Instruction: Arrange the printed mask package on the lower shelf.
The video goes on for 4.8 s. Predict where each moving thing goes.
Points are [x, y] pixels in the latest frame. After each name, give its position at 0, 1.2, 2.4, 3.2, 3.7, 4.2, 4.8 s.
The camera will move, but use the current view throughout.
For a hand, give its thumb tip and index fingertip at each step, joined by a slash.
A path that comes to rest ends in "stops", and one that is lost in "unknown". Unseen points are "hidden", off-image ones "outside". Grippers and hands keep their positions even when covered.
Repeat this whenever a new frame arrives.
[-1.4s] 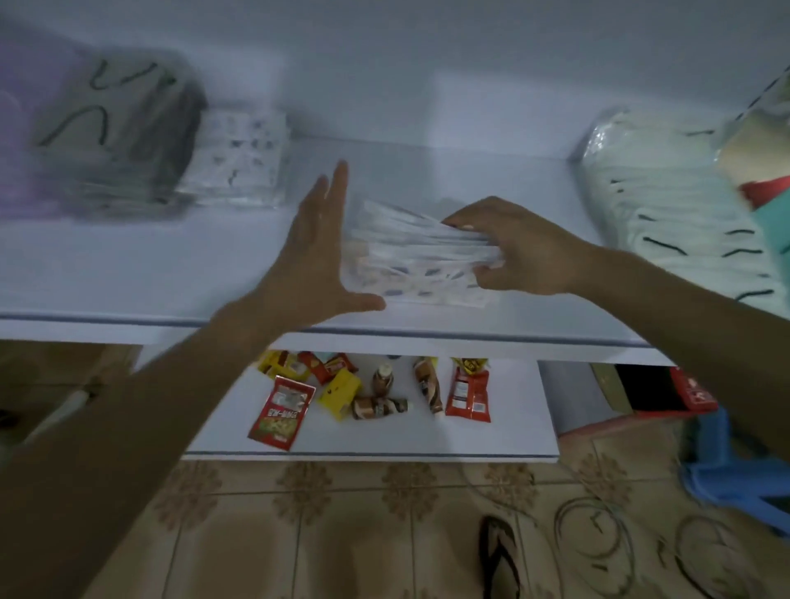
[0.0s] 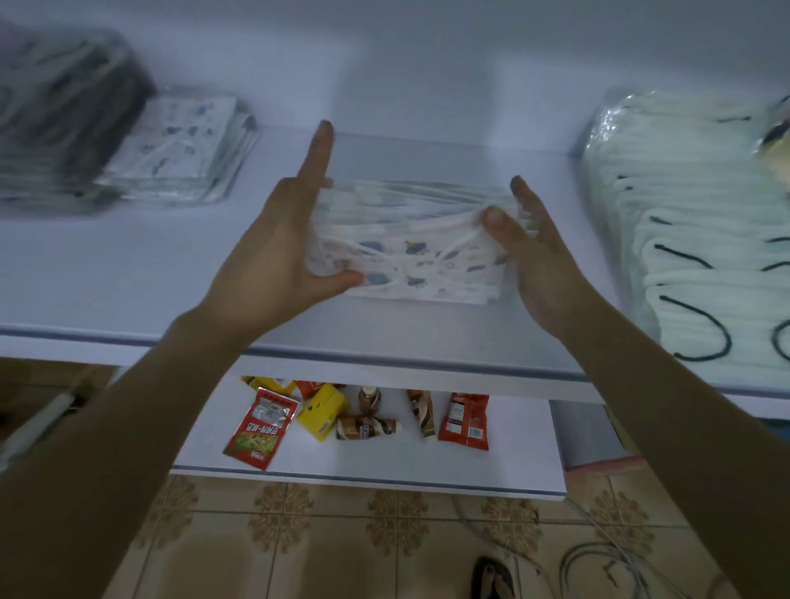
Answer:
stack of white printed mask packets: [417, 242] [423, 246] [449, 215] [441, 222] [502, 169] [520, 144] [504, 142]
left hand: [372, 276]/[327, 125] [384, 288]/[383, 223] [419, 245]/[374, 172] [418, 247]/[374, 182] [477, 181]/[435, 100] [503, 147]/[497, 57] [504, 156]/[430, 102]
right hand: [457, 224]/[494, 171] [491, 173]/[465, 194] [592, 126]/[525, 151] [539, 161]/[491, 198] [541, 176]/[550, 120] [552, 141]/[618, 34] [528, 152]/[555, 71]

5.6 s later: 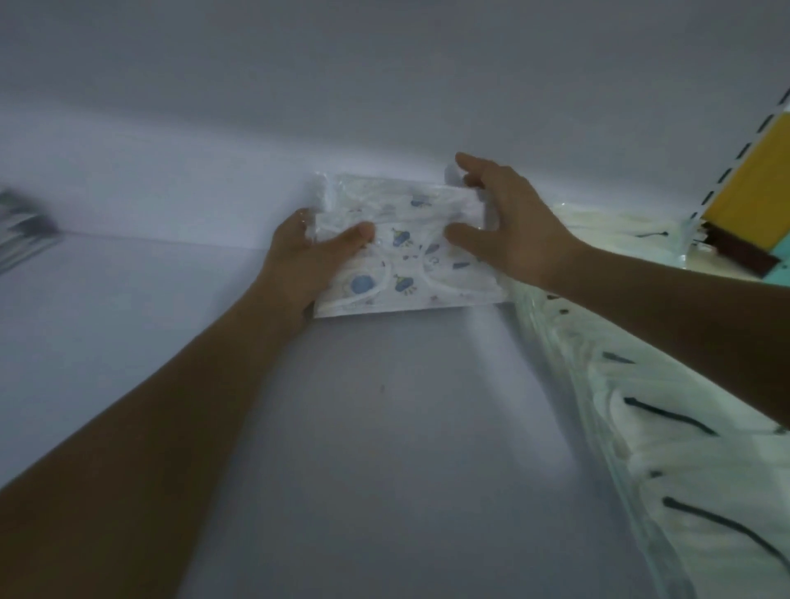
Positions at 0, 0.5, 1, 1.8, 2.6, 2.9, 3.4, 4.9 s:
stack of white printed mask packets: [402, 247] [412, 274] [408, 287] [409, 304] [414, 318] [417, 323] [418, 323] [421, 312]
left hand: [372, 229]/[361, 223] [397, 284]/[373, 216] [424, 299]/[382, 201] [349, 233]/[320, 195] [368, 245]/[345, 202] [355, 242]/[352, 214] [329, 244]/[295, 221] [376, 356]/[352, 291]
right hand: [442, 225]/[452, 154] [436, 278]/[445, 188] [416, 276]/[440, 192] [424, 261]/[435, 199] [435, 258]/[441, 199] [425, 263]/[422, 207] [393, 337]/[399, 263] [413, 304]/[421, 252]

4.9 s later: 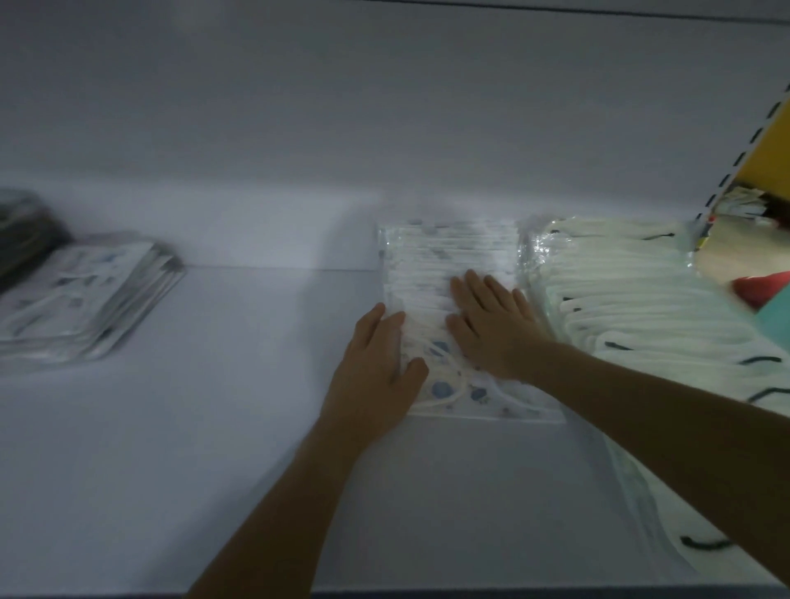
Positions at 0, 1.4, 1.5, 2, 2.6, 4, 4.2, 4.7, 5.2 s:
stack of white printed mask packets: [457, 315] [453, 282] stops
stack of white printed mask packets: [84, 300] [4, 300] outside outside [124, 444] [464, 430] [487, 446] [482, 462] [488, 450]
left hand: [426, 351]/[403, 302] [5, 383]/[30, 317] [6, 382]/[34, 319] outside/[25, 318] [206, 470]/[143, 286] [392, 432]/[317, 286] [428, 442]/[369, 312] [480, 498]/[420, 416] [473, 478]/[436, 361]
right hand: [450, 310]/[454, 266] [67, 308]/[152, 279] [62, 301]/[152, 284] [36, 307]/[117, 239] [297, 432]/[180, 285] [539, 422]/[643, 317] [527, 430]/[581, 300] [500, 468]/[478, 355] [492, 505]/[489, 396]

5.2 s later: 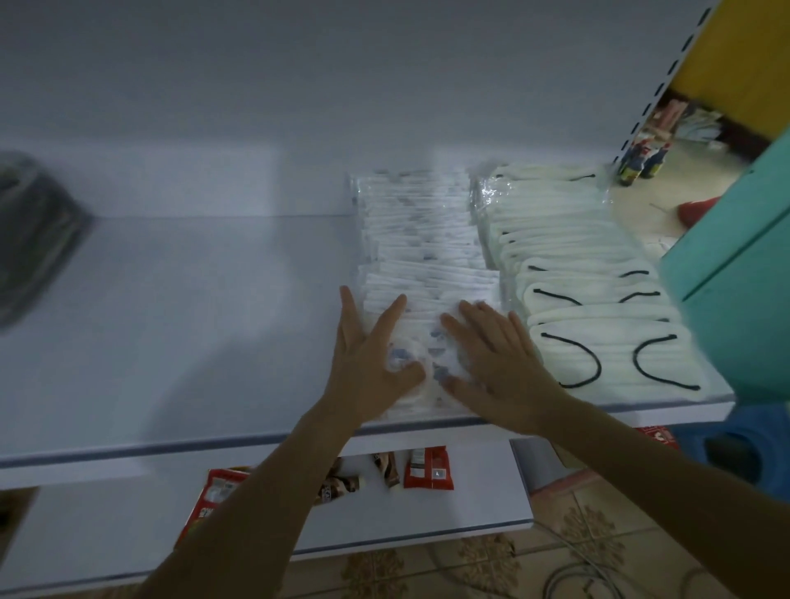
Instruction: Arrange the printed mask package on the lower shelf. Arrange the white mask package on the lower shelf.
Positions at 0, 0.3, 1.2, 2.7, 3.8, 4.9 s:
stack of white printed mask packets: [432, 336] [442, 338] [442, 342] [433, 344] [438, 340] [445, 301]
left hand: [428, 362]/[401, 286] [431, 363]/[400, 295] [429, 363]/[419, 309] [439, 357]/[375, 286] [422, 335]/[360, 279] outside
right hand: [436, 370]/[440, 308] [448, 256]/[438, 231] [437, 276]/[423, 254] [456, 399]/[446, 281] [475, 333]/[503, 271] outside

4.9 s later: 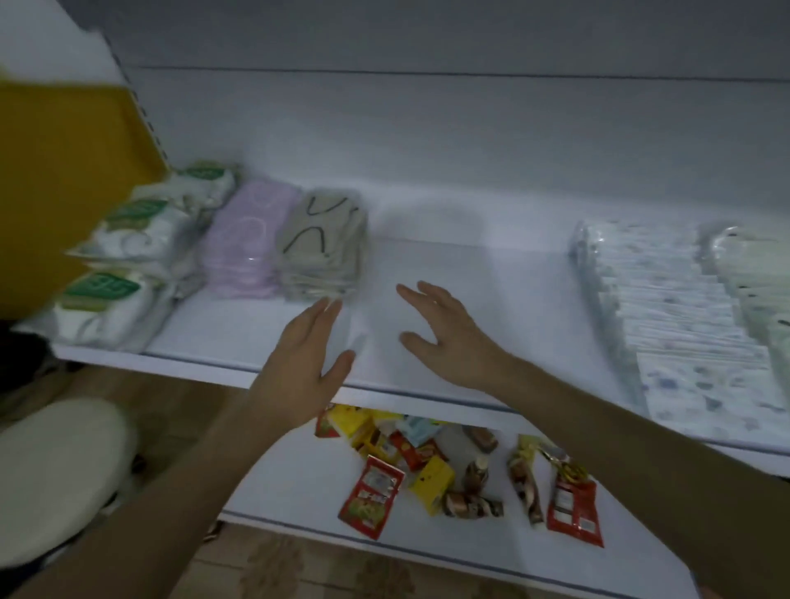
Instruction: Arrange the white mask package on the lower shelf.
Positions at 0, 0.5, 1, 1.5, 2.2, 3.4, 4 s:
stack of grey mask packets: [321, 228] [321, 228] [334, 227] [311, 210] [424, 341] [444, 325] [515, 245]
left hand: [360, 350]/[335, 296] [288, 323]/[280, 290] [294, 291]/[305, 275] [289, 288]/[295, 249] [372, 337]/[382, 288] [400, 346]/[373, 280] [463, 260]/[436, 209]
right hand: [398, 330]/[398, 279] [342, 278]/[352, 254] [322, 238]/[340, 228] [328, 242]/[352, 189] [472, 341]/[498, 288] [504, 340]/[505, 305] [564, 257]/[614, 221]

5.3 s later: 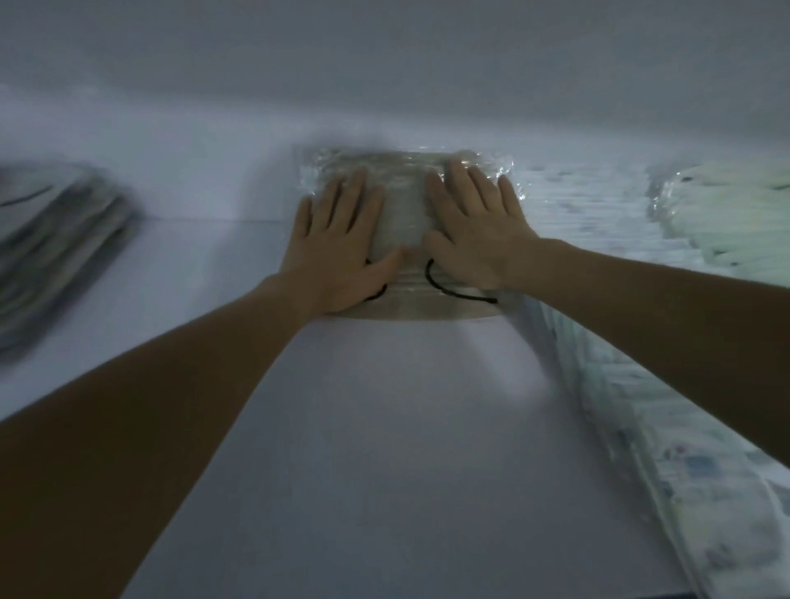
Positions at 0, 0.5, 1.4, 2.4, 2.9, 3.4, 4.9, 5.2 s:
stack of grey mask packets: [56, 247] [56, 247] [69, 245] [142, 250] [276, 351] [329, 396] [368, 363] [387, 367]
left hand: [405, 246]/[377, 179] [399, 241]/[377, 180] outside outside outside [109, 516]/[85, 308] [267, 365]/[40, 161] [190, 252]/[178, 257]
right hand: [429, 227]/[431, 170] [419, 237]/[424, 181] outside/[77, 236] [8, 265]/[161, 191] [325, 363]/[198, 152] [386, 395]/[408, 201] [556, 286]/[533, 266] [544, 279]/[517, 281]

